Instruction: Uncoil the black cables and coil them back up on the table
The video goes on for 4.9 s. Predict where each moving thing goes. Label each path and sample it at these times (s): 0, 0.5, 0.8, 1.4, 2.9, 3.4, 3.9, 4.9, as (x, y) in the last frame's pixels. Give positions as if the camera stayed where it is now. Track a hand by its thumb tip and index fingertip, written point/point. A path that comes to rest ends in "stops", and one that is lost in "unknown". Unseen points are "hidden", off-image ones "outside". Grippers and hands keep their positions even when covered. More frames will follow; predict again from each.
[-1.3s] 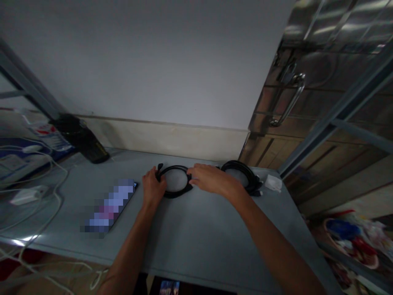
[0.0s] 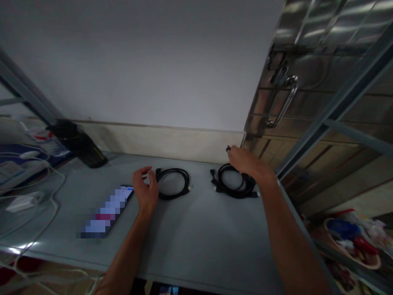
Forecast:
black cable: (238, 165) (213, 139) (172, 164) (209, 151) (171, 177) (176, 177) stops
left hand: (152, 171)/(151, 168) (170, 175)/(174, 168) (162, 168)/(167, 167) (138, 167)/(147, 169) (157, 168)/(160, 172) (161, 167)/(164, 176) (166, 173)/(168, 170) (153, 168)/(155, 168)
right hand: (231, 155)/(230, 160) (211, 130)/(209, 136) (175, 162)/(176, 165) (291, 102)/(275, 120) (165, 196)/(166, 190) (166, 204)/(172, 191) (171, 201)/(175, 192) (222, 194)/(227, 187)

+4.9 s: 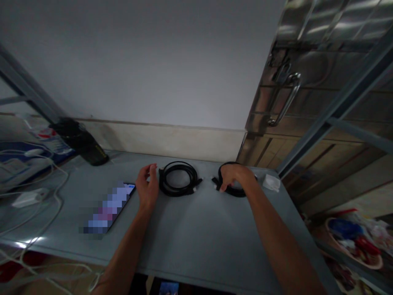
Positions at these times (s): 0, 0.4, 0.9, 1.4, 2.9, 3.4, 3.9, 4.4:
thick black cable: (235, 178) (232, 172) (206, 146) (172, 170) (203, 175) (197, 210) (193, 229) (178, 205)
left hand: (153, 166)/(156, 166) (153, 166)/(156, 166) (160, 170)/(162, 170) (175, 174)/(175, 170) (128, 167)/(132, 172) (153, 169)/(154, 176) (166, 178)/(171, 186) unknown
right hand: (223, 192)/(227, 185) (221, 172)/(226, 175) (204, 143)/(207, 142) (172, 165)/(173, 167) outside (298, 92)/(277, 120) (170, 208)/(186, 212) (169, 185)/(177, 176)

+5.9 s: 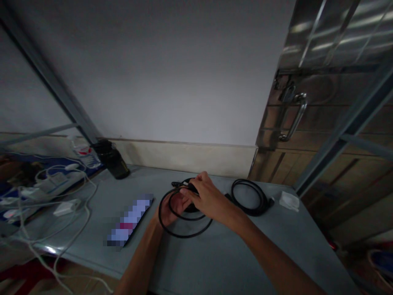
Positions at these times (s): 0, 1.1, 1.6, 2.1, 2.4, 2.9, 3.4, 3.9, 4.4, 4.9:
thick black cable: (184, 211) (193, 197) (203, 208) (206, 223) (215, 227) (215, 222) (209, 208) (190, 189) stops
black cable: (249, 197) (249, 197) (249, 197) (249, 197) (249, 197) (249, 197) (249, 197) (251, 193) (247, 194) (247, 186)
right hand: (180, 193)/(186, 193) (185, 176)/(184, 179) (196, 179)/(201, 185) (197, 199)/(205, 203) (220, 197)/(226, 207) (227, 196)/(230, 208) (233, 194)/(229, 202) (230, 197)/(232, 194) (240, 208)/(241, 205) (241, 190)/(238, 188)

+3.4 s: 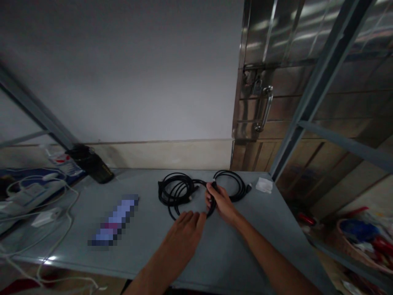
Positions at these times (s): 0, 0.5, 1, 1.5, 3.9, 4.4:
thick black cable: (192, 201) (176, 186) stops
black cable: (230, 185) (229, 182) (229, 184) (226, 176) (204, 215) (198, 226)
left hand: (191, 225)/(204, 216) (171, 200)/(181, 193) (172, 202)/(174, 194) (160, 200)/(162, 195) (162, 229)/(182, 221) (170, 229)/(184, 226)
right hand: (207, 184)/(207, 192) (209, 188)/(212, 185) (220, 197)/(221, 195) (218, 180)/(217, 179) unknown

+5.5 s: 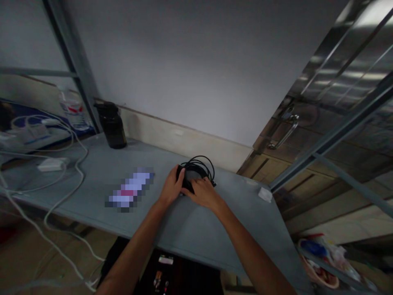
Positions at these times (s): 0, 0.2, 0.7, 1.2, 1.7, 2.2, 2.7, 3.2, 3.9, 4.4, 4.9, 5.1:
black cable: (198, 173) (198, 177) (204, 189) (210, 188) (210, 188) (210, 188) (210, 188) (210, 188) (211, 186) (223, 180) (226, 179) (226, 179)
stack of coiled black cables: (196, 177) (197, 180) (203, 191) (209, 191) (209, 191) (209, 191) (209, 191) (209, 191) (210, 190) (222, 182) (225, 182) (225, 182)
left hand: (184, 170)/(182, 166) (186, 172)/(184, 167) (196, 186)/(194, 173) (191, 176)/(193, 171) (183, 171)/(186, 170) stops
right hand: (182, 189)/(190, 184) (180, 199)/(190, 188) (193, 221)/(202, 203) (241, 179)/(235, 183) (244, 179)/(237, 185) (244, 179)/(237, 186) (243, 179)/(237, 187) (242, 179)/(236, 187) (203, 209)/(207, 202) (212, 199)/(219, 191) (235, 185)/(243, 179) (233, 185)/(241, 179)

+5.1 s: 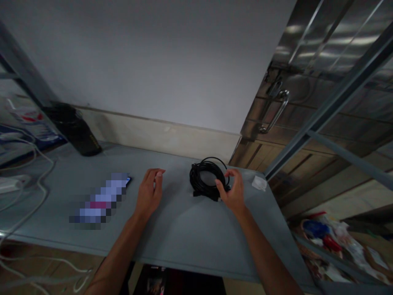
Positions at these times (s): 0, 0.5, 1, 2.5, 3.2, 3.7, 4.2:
black cable: (209, 175) (209, 175) (209, 175) (209, 171) (224, 127) (166, 178) (152, 191)
left hand: (161, 174)/(165, 173) (161, 174)/(166, 173) (161, 174)/(166, 173) (161, 173)/(166, 173) (173, 181)/(174, 178) (167, 175)/(169, 177) (159, 173)/(162, 172)
right hand: (218, 180)/(226, 173) (212, 184)/(221, 175) (198, 199)/(204, 188) (205, 176)/(209, 178) (240, 112)/(231, 116) (178, 159)/(176, 163) (157, 224)/(161, 200)

